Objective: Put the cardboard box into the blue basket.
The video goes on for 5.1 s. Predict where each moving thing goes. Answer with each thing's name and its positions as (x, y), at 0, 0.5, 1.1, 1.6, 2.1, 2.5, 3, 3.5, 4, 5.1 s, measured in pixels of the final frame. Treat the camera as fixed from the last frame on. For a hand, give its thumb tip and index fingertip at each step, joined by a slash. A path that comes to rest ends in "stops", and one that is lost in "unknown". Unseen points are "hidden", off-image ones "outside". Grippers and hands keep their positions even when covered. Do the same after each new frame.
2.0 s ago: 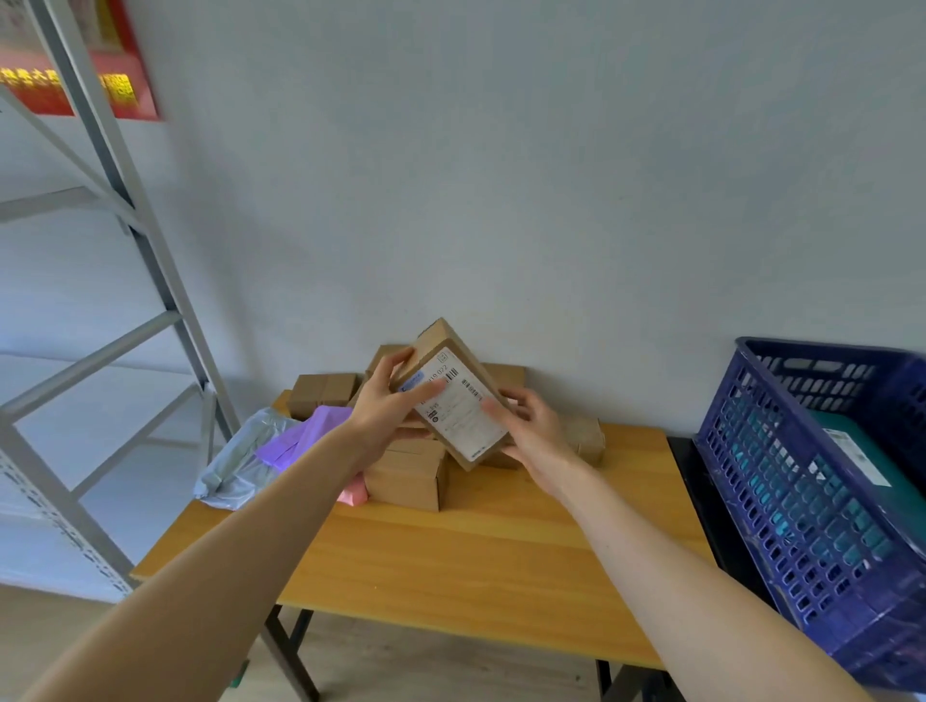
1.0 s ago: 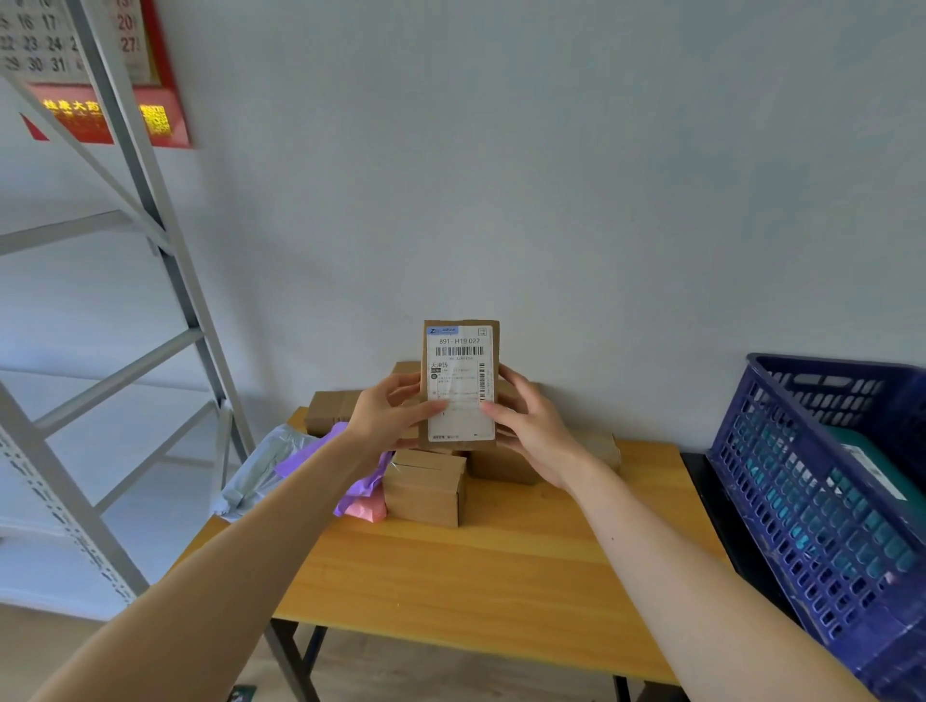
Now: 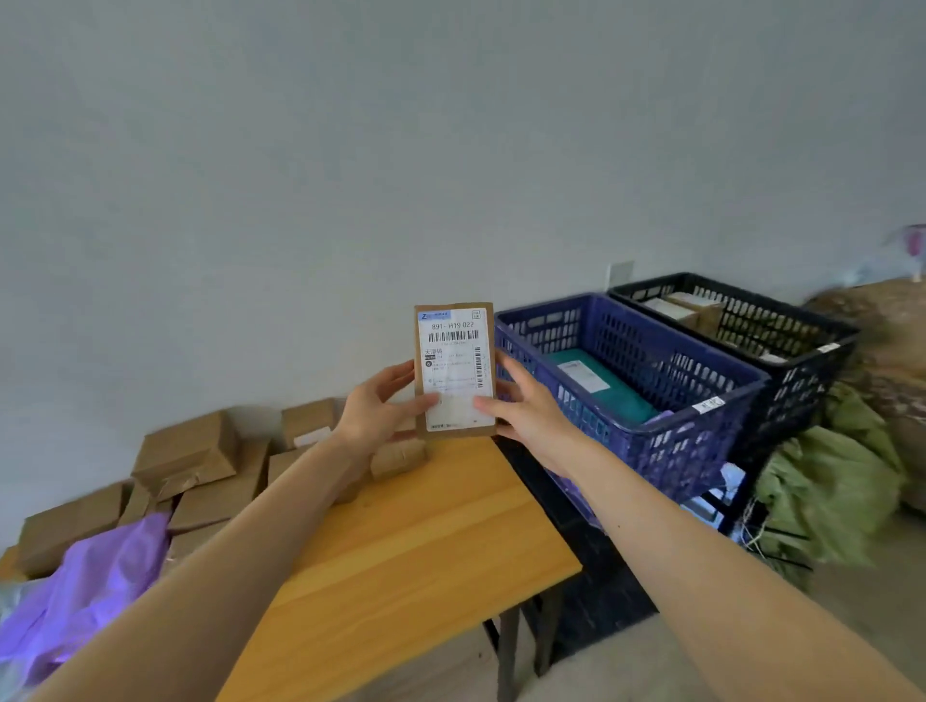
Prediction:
tall cardboard box with shipping label: (454, 369) (610, 345) (634, 335) (605, 351) (586, 355) (584, 358) (588, 361) (591, 357) stops
left hand: (436, 393)/(415, 360) (626, 358)/(597, 334) (652, 342)/(630, 325) (616, 352)/(599, 340) (601, 353)/(582, 343) (599, 347)/(576, 342) (605, 349)/(580, 350) (605, 344)/(586, 348) (580, 298)/(568, 294) (406, 430)/(389, 422)
right hand: (471, 402)/(483, 348) (654, 365)/(655, 325) (673, 342)/(671, 319) (631, 351)/(628, 332) (613, 347)/(607, 332) (607, 341)/(600, 328) (604, 351)/(600, 331) (601, 341)/(599, 324) (576, 302)/(569, 288) (453, 402)/(453, 391)

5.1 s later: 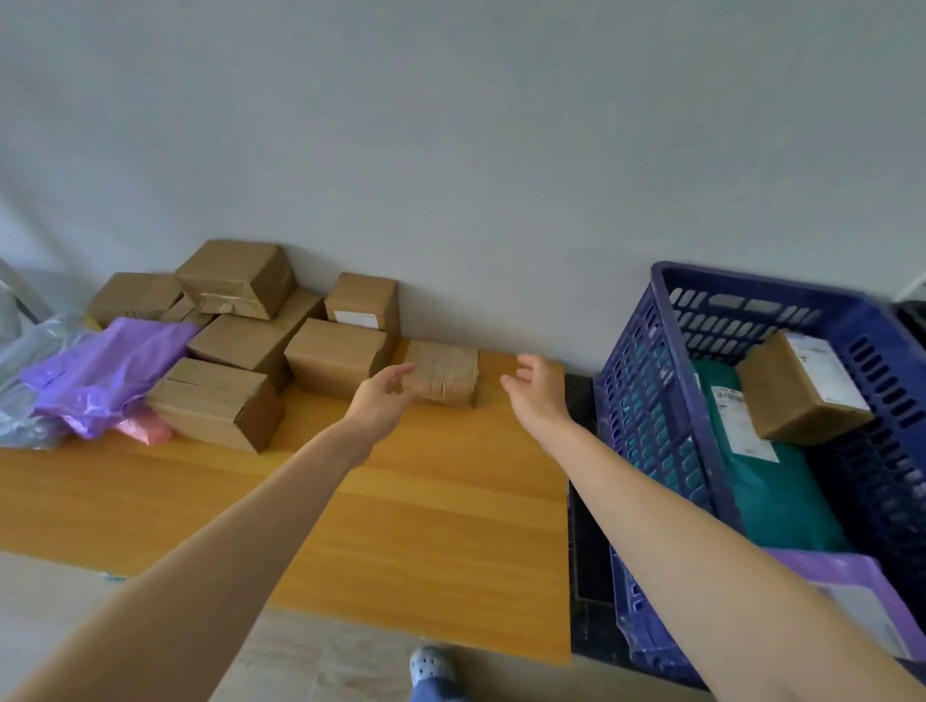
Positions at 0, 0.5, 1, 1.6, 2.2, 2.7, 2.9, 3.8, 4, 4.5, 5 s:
small flat taped cardboard box: (441, 372) (441, 372) (439, 374) (459, 331) (383, 313) (363, 318) (354, 323) (346, 320) (341, 313) (326, 300) (351, 302)
left hand: (420, 383)/(411, 359) (420, 379)/(396, 366) (409, 380)/(396, 373) (407, 329)/(409, 317) (300, 296)/(318, 283) (286, 295)/(300, 269) (288, 303)/(286, 274) (277, 295)/(284, 277) (274, 292)/(275, 287) (261, 298)/(269, 270) (291, 295)/(295, 272)
right hand: (505, 374)/(519, 355) (473, 383)/(490, 376) (462, 376)/(479, 371) (465, 365)/(498, 332) (376, 341)/(432, 323) (389, 336)/(425, 311) (385, 316)/(429, 301) (343, 329)/(400, 317) (338, 328)/(387, 311) (330, 325)/(366, 284) (354, 325)/(392, 283)

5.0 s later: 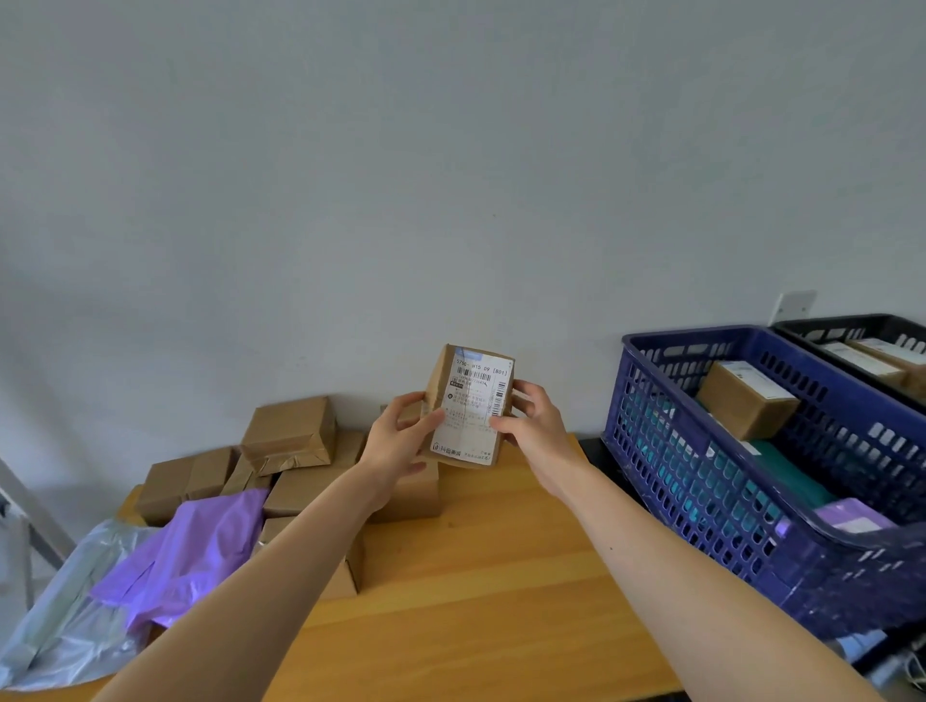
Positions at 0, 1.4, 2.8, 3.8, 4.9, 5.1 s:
small flat taped cardboard box: (470, 405) outside (822, 516) (803, 551) stops
left hand: (442, 408)/(426, 394) outside/(868, 385) (793, 492)/(790, 479) (799, 542)/(782, 513) (800, 539)/(787, 523) (804, 546)/(778, 523)
right hand: (489, 418)/(506, 382) outside (819, 507)/(784, 493) (834, 546)/(773, 529) (842, 534)/(769, 521) (839, 537)/(769, 523)

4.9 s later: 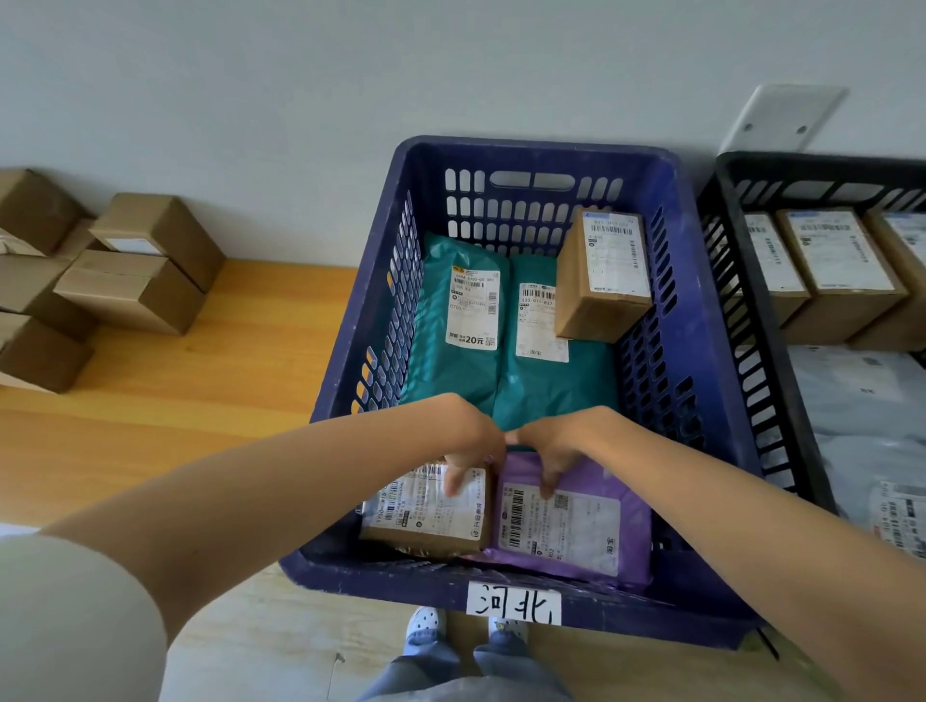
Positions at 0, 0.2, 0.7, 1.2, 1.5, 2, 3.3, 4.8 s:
left hand: (455, 492)/(499, 460) (452, 502)/(487, 457) (459, 502)/(468, 455) (428, 480)/(489, 502) (421, 499)/(487, 521) (436, 476)/(495, 475) outside/(6, 348) (67, 278)/(74, 272)
right hand: (545, 497)/(495, 448) (542, 498)/(495, 451) (543, 501)/(497, 453) (585, 505)/(503, 481) (597, 505)/(519, 494) (549, 471)/(490, 430) (97, 369)/(134, 335) (116, 296)/(168, 284)

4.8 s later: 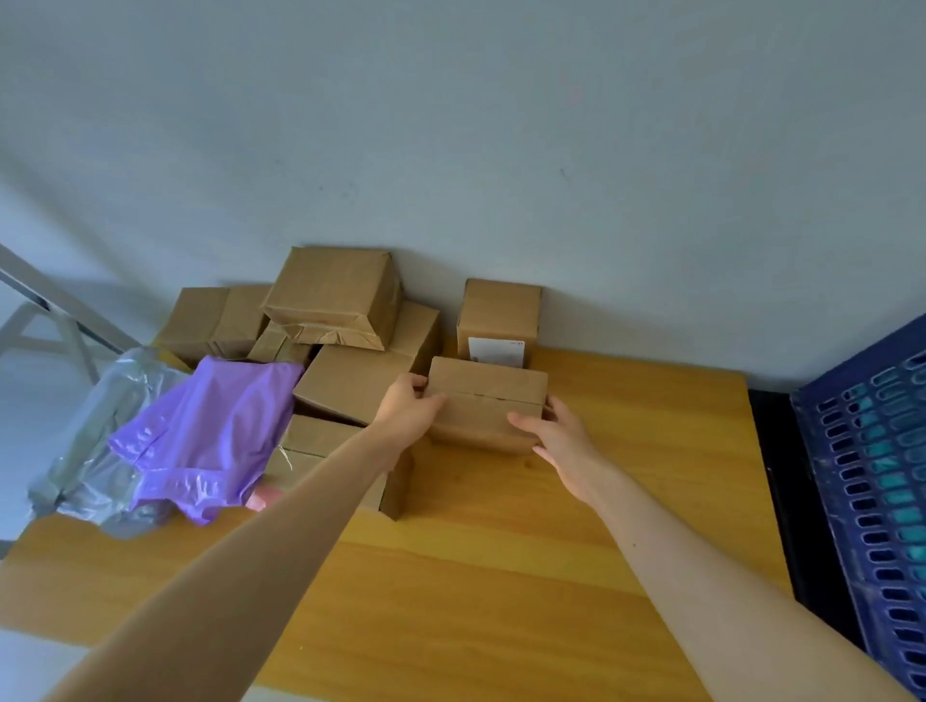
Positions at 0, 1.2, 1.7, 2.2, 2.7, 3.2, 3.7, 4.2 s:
oblong cardboard box with shipping label: (486, 404) (360, 449) (294, 453) (274, 501) (197, 518) (174, 512) (264, 626) hidden
left hand: (446, 392)/(426, 376) (256, 457)/(260, 362) (151, 415)/(217, 345) (115, 504)/(163, 344) (75, 495)/(210, 410) (135, 523)/(163, 394) (223, 605)/(244, 450) outside
right hand: (504, 417)/(527, 392) (443, 492)/(497, 400) (453, 419)/(460, 422) (400, 431)/(446, 418) (297, 445)/(308, 391) (263, 518)/(304, 397) (378, 615)/(439, 477) outside

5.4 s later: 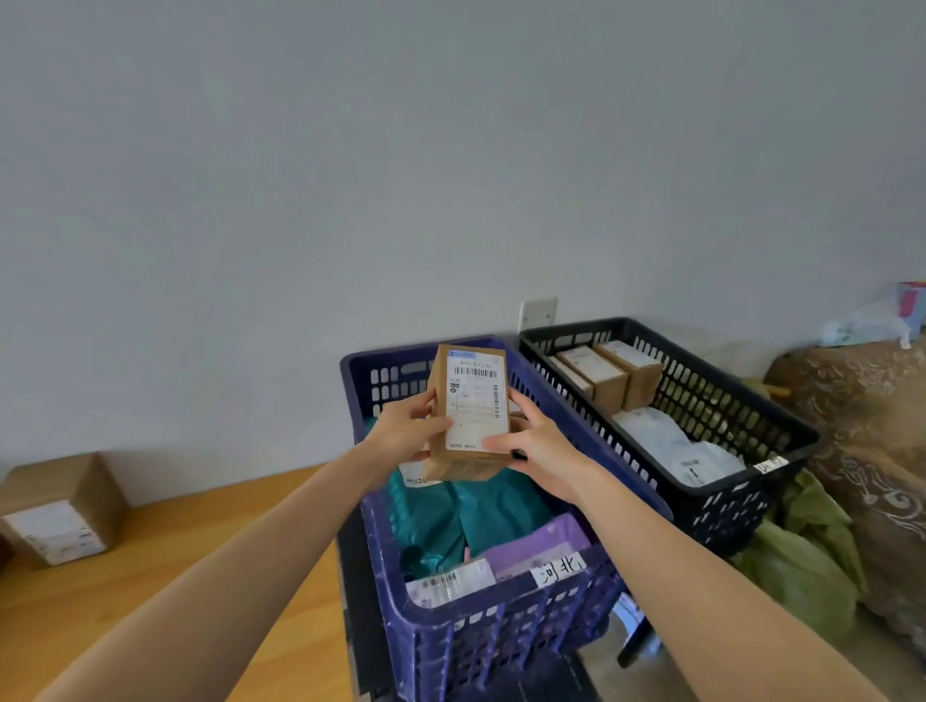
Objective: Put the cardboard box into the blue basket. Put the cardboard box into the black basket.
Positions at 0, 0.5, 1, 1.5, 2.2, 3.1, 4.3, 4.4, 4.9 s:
oblong cardboard box with shipping label: (469, 411) (466, 396) (451, 396) (453, 408) (453, 419) (453, 419) hidden hidden hidden
square-ended cardboard box with white label: (62, 508) (62, 508) (62, 508) (62, 508) (62, 508) (62, 508) (62, 509) (63, 507) (21, 491)
left hand: (449, 421)/(441, 388) (449, 401)/(451, 386) (434, 395)/(435, 389) (438, 411)/(429, 400) (399, 387)/(385, 370) outside (19, 526)/(17, 517) (19, 526)/(18, 515) outside
right hand: (481, 448)/(492, 391) (481, 420)/(481, 381) (462, 400)/(458, 382) (464, 409)/(465, 382) (428, 371)/(428, 347) (122, 511)/(150, 472) (74, 525)/(112, 494) (73, 525)/(109, 494) (0, 504)/(41, 487)

